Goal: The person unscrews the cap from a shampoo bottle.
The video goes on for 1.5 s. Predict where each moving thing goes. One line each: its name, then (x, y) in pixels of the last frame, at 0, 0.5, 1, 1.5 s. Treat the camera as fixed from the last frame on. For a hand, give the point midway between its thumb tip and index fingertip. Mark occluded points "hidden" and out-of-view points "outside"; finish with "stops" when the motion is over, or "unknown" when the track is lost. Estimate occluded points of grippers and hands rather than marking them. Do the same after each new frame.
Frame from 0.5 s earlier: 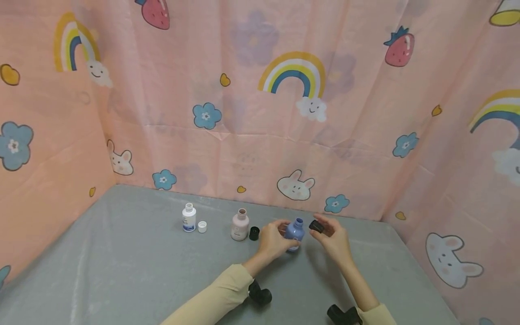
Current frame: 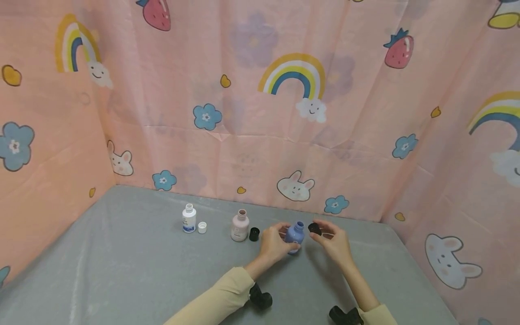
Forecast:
black bottle cap: (315, 228) (312, 231) (309, 237) (307, 242)
left hand: (302, 234) (301, 233) (299, 232) (291, 236)
right hand: (318, 225) (318, 228) (315, 234) (312, 240)

